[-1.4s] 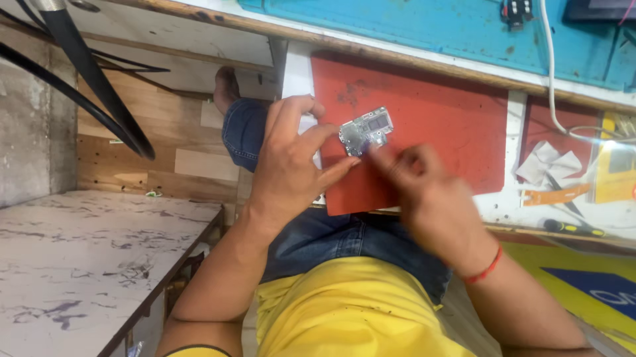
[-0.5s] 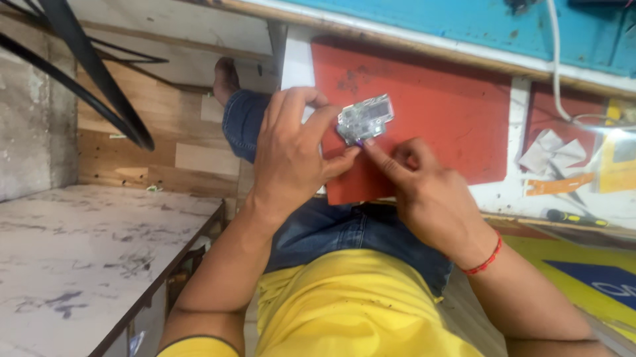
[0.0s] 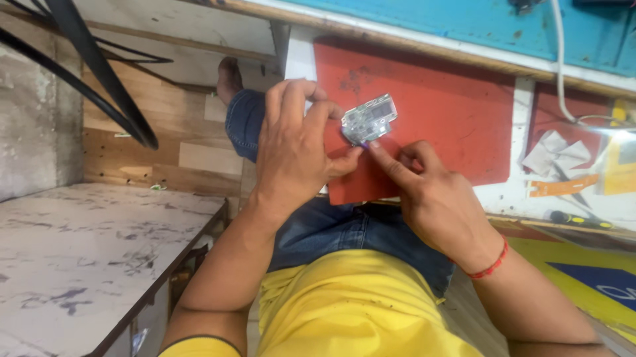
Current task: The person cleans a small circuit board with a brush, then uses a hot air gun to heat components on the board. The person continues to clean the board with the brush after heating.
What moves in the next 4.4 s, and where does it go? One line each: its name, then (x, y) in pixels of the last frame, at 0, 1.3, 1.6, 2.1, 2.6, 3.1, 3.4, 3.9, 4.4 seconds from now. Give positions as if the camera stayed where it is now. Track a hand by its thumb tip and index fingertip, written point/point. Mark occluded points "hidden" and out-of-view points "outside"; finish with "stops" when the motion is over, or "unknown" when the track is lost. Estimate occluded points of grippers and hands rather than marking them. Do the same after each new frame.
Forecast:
purple toothbrush: (375, 149) (376, 141) (396, 129) (398, 122) (379, 137) (381, 148) (386, 150) (371, 142) (369, 147)
right hand: (407, 176)/(374, 137) (414, 176)/(377, 137) (418, 168)/(391, 121) (420, 162)/(396, 117) (407, 173)/(378, 134) (415, 179)/(379, 138) (413, 176)/(380, 132) (403, 178)/(368, 141) (399, 178)/(370, 140)

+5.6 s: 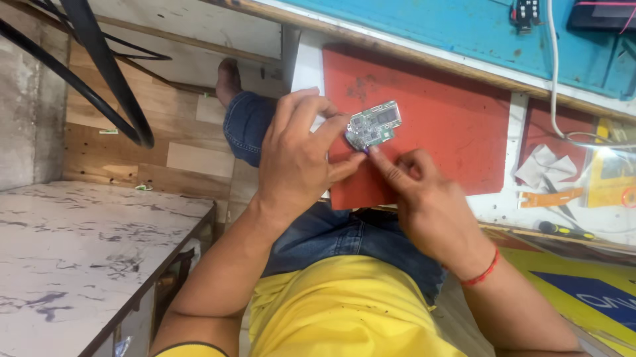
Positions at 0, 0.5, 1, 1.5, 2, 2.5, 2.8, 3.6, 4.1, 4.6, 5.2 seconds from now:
purple toothbrush: (376, 155) (374, 152) (393, 146) (392, 117) (405, 125) (389, 137) (374, 149) (381, 146) (372, 136) (386, 149) (418, 127)
left hand: (353, 159)/(345, 123) (356, 157)/(345, 121) (353, 153)/(343, 122) (353, 149)/(342, 118) (359, 153)/(349, 120) (356, 154)/(348, 117) (356, 152)/(347, 116) (355, 155)/(344, 116) (351, 150)/(341, 105) (360, 154)/(349, 112) (366, 163)/(351, 114)
right hand: (406, 186)/(375, 148) (405, 185)/(377, 142) (415, 182)/(390, 131) (416, 167)/(390, 122) (423, 169)/(402, 125) (417, 172)/(388, 129) (406, 184)/(374, 140) (410, 176)/(379, 140) (402, 167)/(370, 128) (416, 176)/(383, 143) (411, 183)/(404, 121)

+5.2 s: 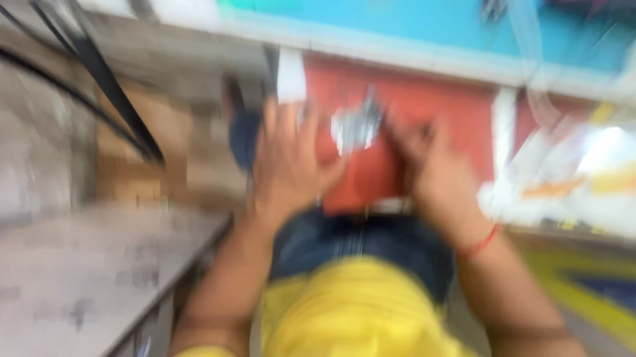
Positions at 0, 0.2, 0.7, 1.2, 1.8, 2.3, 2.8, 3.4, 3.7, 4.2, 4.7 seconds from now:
purple toothbrush: (390, 121) (381, 157) (390, 135) (387, 141) (351, 142) (354, 126) (332, 134) (337, 136) (331, 142) (343, 145) (319, 134)
small circuit board: (356, 127) (355, 150) (367, 126) (365, 122) (357, 111) (359, 111) (357, 113) (356, 112) (358, 116) (353, 115) (357, 122)
left hand: (346, 157)/(326, 114) (344, 176)/(327, 144) (354, 147)/(337, 114) (352, 153)/(335, 120) (368, 155)/(361, 132) (346, 136)/(369, 145) (325, 153)/(333, 123) (334, 148)/(338, 130) (327, 164)/(330, 143) (325, 173)/(338, 149) (305, 163)/(320, 135)
right hand: (390, 172)/(376, 116) (404, 184)/(376, 151) (417, 161)/(388, 124) (407, 166)/(382, 134) (372, 167)/(376, 124) (377, 119)/(373, 104) (377, 127)/(368, 98) (370, 120)/(360, 102) (374, 118)/(359, 99) (366, 139)/(363, 102) (366, 141)/(370, 108)

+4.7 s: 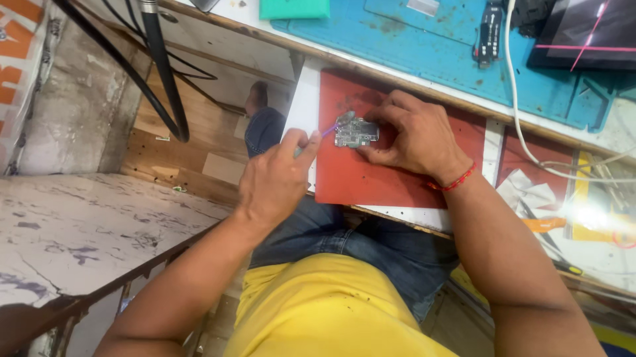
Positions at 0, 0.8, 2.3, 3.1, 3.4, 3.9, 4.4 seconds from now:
purple toothbrush: (318, 137) (344, 166) (310, 149) (320, 151) (315, 144) (323, 154) (334, 160)
left hand: (301, 161)/(319, 137) (326, 178)/(343, 155) (295, 172)/(308, 153) (304, 170)/(322, 147) (298, 168)/(312, 145) (303, 177)/(321, 157) (312, 175)/(330, 150)

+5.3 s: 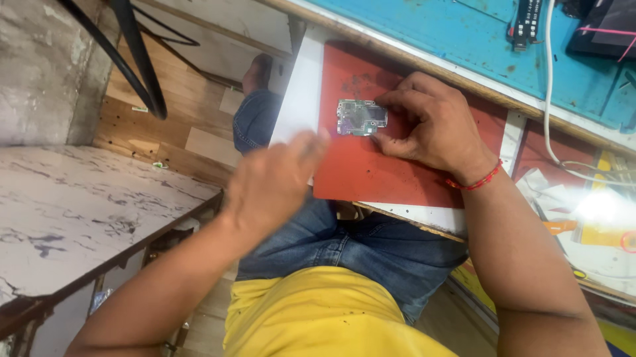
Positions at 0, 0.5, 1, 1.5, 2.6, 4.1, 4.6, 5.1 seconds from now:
purple toothbrush: (325, 136) (311, 122) (327, 139) (331, 144) (329, 146) (312, 145) (319, 136) (320, 151)
small circuit board: (362, 117) (360, 118) (362, 120) (358, 116) (359, 122) (357, 135) (362, 132) (346, 133)
left hand: (297, 156)/(323, 131) (300, 147)/(313, 124) (304, 163)/(327, 135) (304, 168)/(323, 137) (304, 169)/(322, 138) (288, 181)/(315, 143) (297, 176)/(320, 145) (314, 171)/(318, 152)
right hand: (380, 137)/(383, 102) (379, 138)/(382, 106) (380, 140)/(381, 104) (378, 137)/(379, 106) (377, 141)/(379, 107) (384, 156)/(386, 117) (385, 155)/(390, 115) (366, 162)/(370, 123)

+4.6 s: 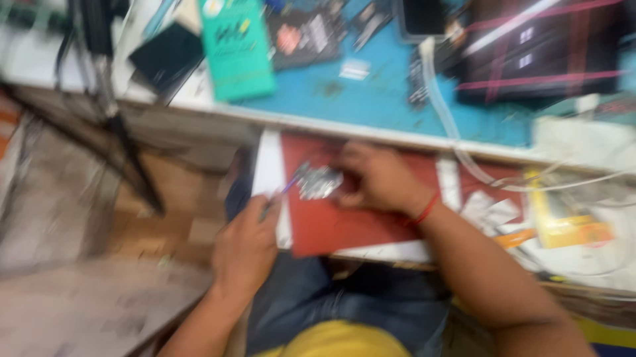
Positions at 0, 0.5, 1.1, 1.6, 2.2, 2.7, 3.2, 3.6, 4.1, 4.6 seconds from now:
purple toothbrush: (280, 193) (280, 205) (351, 182) (318, 186) (310, 204) (321, 177) (323, 182) (320, 184) (320, 178) (320, 201)
small circuit board: (320, 182) (308, 185) (308, 185) (306, 186) (309, 185) (308, 177) (306, 184) (308, 181) (304, 186) (306, 188)
left hand: (269, 229)/(282, 200) (277, 222)/(279, 206) (290, 214)/(275, 182) (293, 208)/(272, 183) (292, 206)/(273, 183) stops
right hand: (338, 198)/(334, 166) (320, 206)/(316, 176) (351, 191)/(343, 177) (337, 211)/(312, 181) (338, 229)/(308, 196) (340, 206)/(315, 174) (343, 213)/(321, 178) (339, 212)/(314, 180) (338, 207)/(315, 174) (345, 223)/(315, 188)

